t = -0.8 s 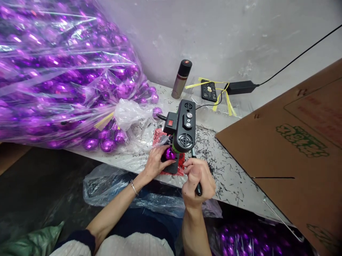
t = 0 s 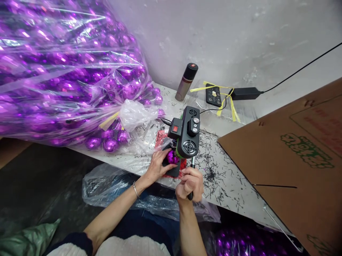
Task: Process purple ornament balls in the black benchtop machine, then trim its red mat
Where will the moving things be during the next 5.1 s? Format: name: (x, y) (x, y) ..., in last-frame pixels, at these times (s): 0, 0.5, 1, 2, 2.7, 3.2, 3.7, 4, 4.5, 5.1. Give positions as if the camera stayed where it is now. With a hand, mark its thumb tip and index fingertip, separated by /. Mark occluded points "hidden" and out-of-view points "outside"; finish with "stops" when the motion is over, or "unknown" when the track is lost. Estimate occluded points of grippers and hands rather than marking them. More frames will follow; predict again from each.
black machine lever handle: (191, 183) (191, 183) (191, 182) (192, 182) (200, 181) (199, 182) (191, 181) (189, 181) (192, 183) (197, 182)
purple ornament ball: (173, 157) (172, 158) (172, 157) (172, 157) (171, 159) (173, 157) (172, 156) (172, 157) (173, 157) (153, 199)
left hand: (176, 165)/(172, 150) (176, 166)/(172, 150) (176, 166)/(172, 150) (175, 165)/(172, 150) (173, 167)/(170, 151) (174, 164)/(171, 150) (175, 164)/(171, 150) (174, 164)/(171, 150) (175, 164)/(171, 150) (157, 210)/(160, 184)
right hand: (191, 181)/(180, 180) (191, 180)/(180, 180) (191, 181)/(180, 180) (194, 178)/(182, 179) (201, 174)/(188, 180) (199, 175)/(186, 180) (191, 179)/(180, 179) (189, 180)/(179, 179) (192, 178)/(182, 180) (195, 176)/(185, 181)

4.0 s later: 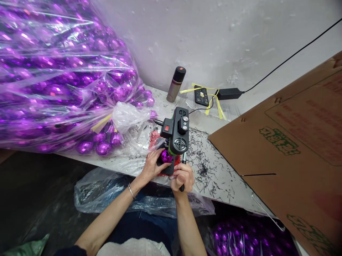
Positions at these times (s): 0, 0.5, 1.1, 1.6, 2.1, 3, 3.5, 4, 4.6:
black machine lever handle: (183, 176) (185, 178) (189, 176) (187, 177) (188, 175) (189, 176) (190, 176) (185, 177) (182, 177)
purple ornament ball: (167, 156) (167, 157) (149, 198) hidden hidden hidden hidden hidden hidden
purple ornament ball: (153, 115) (153, 115) (153, 115) (151, 122) (149, 129) (165, 156) stops
left hand: (169, 163)/(165, 149) (169, 163)/(165, 149) (154, 209)/(155, 183) unknown
right hand: (182, 175)/(173, 175) (185, 173)/(176, 176) (188, 170)/(178, 176) (186, 171)/(177, 176) (185, 170)/(177, 176) (188, 170)/(178, 175) (188, 171)/(178, 175) (184, 176)/(174, 176) (181, 176)/(173, 175)

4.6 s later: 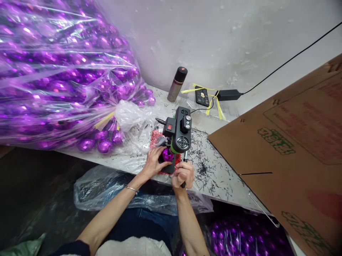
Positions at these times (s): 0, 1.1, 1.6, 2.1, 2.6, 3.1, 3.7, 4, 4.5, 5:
black machine lever handle: (184, 174) (192, 172) (190, 172) (190, 173) (191, 172) (191, 173) (186, 174) (186, 174) (183, 174) (196, 170)
purple ornament ball: (168, 155) (150, 185) hidden hidden hidden hidden hidden hidden hidden hidden
purple ornament ball: hidden hidden hidden (150, 118) (151, 151) (164, 152) (168, 155) (168, 155) (168, 155) (162, 162)
left hand: (171, 162)/(167, 148) (147, 144)/(149, 137) unknown
right hand: (183, 173)/(175, 172) (191, 166)/(181, 172) (188, 168)/(179, 174) (188, 168)/(179, 173) (189, 167)/(181, 173) (188, 167)/(180, 172) (186, 171)/(176, 172) (186, 172)/(175, 172) (184, 173)/(175, 173) (198, 162)/(186, 171)

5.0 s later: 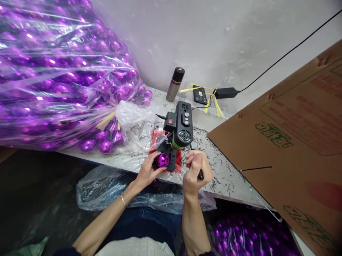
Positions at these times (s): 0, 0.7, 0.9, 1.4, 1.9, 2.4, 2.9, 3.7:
purple ornament ball: (163, 160) (155, 186) (155, 187) (156, 188) (150, 179) (151, 172) (151, 174) (151, 181)
left hand: (165, 167)/(161, 153) (157, 194)/(154, 179) (158, 196)/(154, 180) (157, 196)/(157, 180) (147, 183)/(151, 175) (144, 166)/(157, 170) (145, 168)/(157, 171) (154, 186)/(150, 172)
right hand: (198, 156)/(187, 165) (194, 161)/(182, 168) (194, 160)/(182, 168) (193, 160)/(182, 168) stops

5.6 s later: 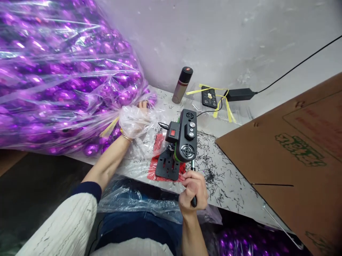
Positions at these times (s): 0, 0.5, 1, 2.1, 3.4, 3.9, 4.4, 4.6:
purple ornament ball: hidden hidden (150, 120) (151, 157) (164, 158) stops

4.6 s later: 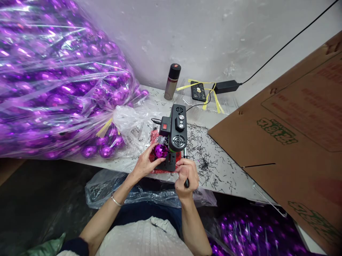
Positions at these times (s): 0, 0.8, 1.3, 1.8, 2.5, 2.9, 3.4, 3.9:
black machine lever handle: (186, 171) (188, 171) (193, 166) (192, 167) (190, 170) (186, 171) stops
purple ornament ball: (160, 151) (146, 159) (151, 155) (162, 154) (167, 154) stops
left hand: (163, 158)/(159, 143) (142, 158)/(149, 155) (148, 153)/(152, 153) (166, 158)/(159, 147) (170, 160)/(167, 147) stops
right hand: (183, 168)/(176, 173) (185, 167)/(178, 172) (192, 158)/(183, 168) (190, 161)/(183, 170) (187, 165)/(180, 171) (184, 168)/(176, 171) (183, 171)/(175, 172) (182, 172)/(174, 172)

